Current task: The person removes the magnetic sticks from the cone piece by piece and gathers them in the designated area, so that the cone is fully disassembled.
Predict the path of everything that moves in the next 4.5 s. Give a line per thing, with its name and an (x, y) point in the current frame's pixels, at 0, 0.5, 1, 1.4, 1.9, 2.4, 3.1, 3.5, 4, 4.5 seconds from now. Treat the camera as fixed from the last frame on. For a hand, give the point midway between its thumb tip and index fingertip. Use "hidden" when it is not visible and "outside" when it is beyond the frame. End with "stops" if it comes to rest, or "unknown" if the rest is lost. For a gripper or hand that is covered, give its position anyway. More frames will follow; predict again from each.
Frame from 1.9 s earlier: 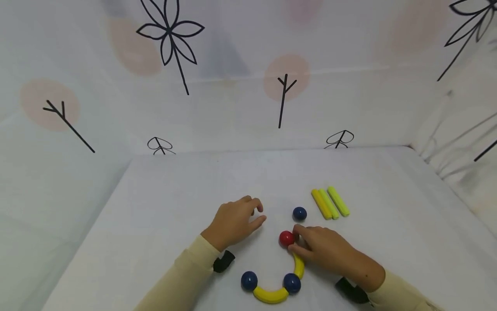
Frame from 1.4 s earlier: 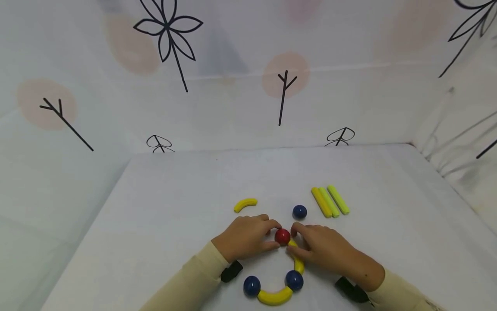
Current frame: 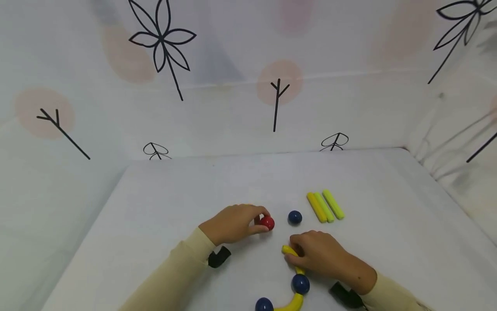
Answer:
red magnetic ball: (267, 223) (283, 201) (288, 204) stops
curved yellow magnetic stick: (294, 257) (294, 256) (295, 257) (294, 256) (291, 257) (287, 245) (278, 241) (276, 240) (268, 231) (250, 213)
blue magnetic ball: (301, 284) (301, 284) (301, 284) (301, 284) (299, 283) (299, 267) (290, 255) stops
curved yellow magnetic stick: (292, 306) (292, 306) (292, 306) (292, 306) (292, 306) (296, 294) (293, 283) stops
blue magnetic ball: (264, 306) (264, 306) (264, 306) (264, 306) (265, 308) (273, 302) (275, 296) stops
left hand: (276, 227) (292, 204) (297, 206) (296, 203) (288, 232) (289, 245) (286, 241) (283, 242) (276, 231) (257, 215)

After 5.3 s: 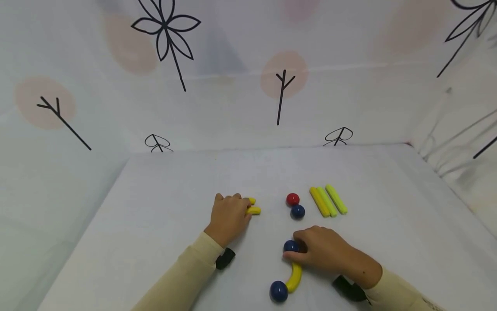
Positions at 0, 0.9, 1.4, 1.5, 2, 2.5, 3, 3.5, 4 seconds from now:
blue magnetic ball: (291, 248) (290, 248) (287, 243) (285, 242) (281, 242) (281, 242) (275, 233) (279, 207) (280, 210)
curved yellow magnetic stick: (295, 277) (294, 277) (299, 267) (299, 265) (298, 262) stops
blue magnetic ball: (279, 291) (278, 291) (290, 289) (292, 287) (294, 287) (297, 286) stops
left hand: (257, 211) (263, 209) (291, 235) (293, 238) (293, 245) (292, 245) (285, 234) (290, 209) (289, 210)

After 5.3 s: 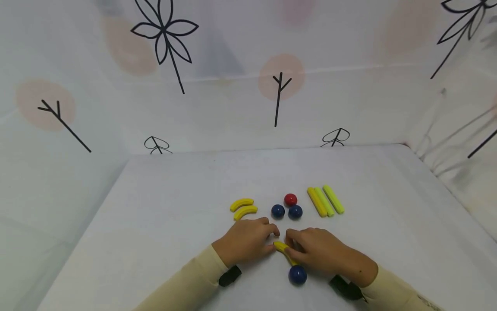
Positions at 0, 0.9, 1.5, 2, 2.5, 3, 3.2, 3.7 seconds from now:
curved yellow magnetic stick: (287, 252) (274, 240) (275, 242) (267, 233) (254, 213) (248, 217) stops
blue magnetic ball: (297, 276) (287, 255) (286, 255) (288, 256) (287, 255) (287, 255) (287, 254) (287, 234)
left hand: (285, 245) (278, 242) (279, 242) (273, 238) (259, 217) (251, 219) stops
right hand: (293, 255) (290, 262) (290, 260) (290, 263) (290, 262) (290, 260) (290, 261) (291, 239)

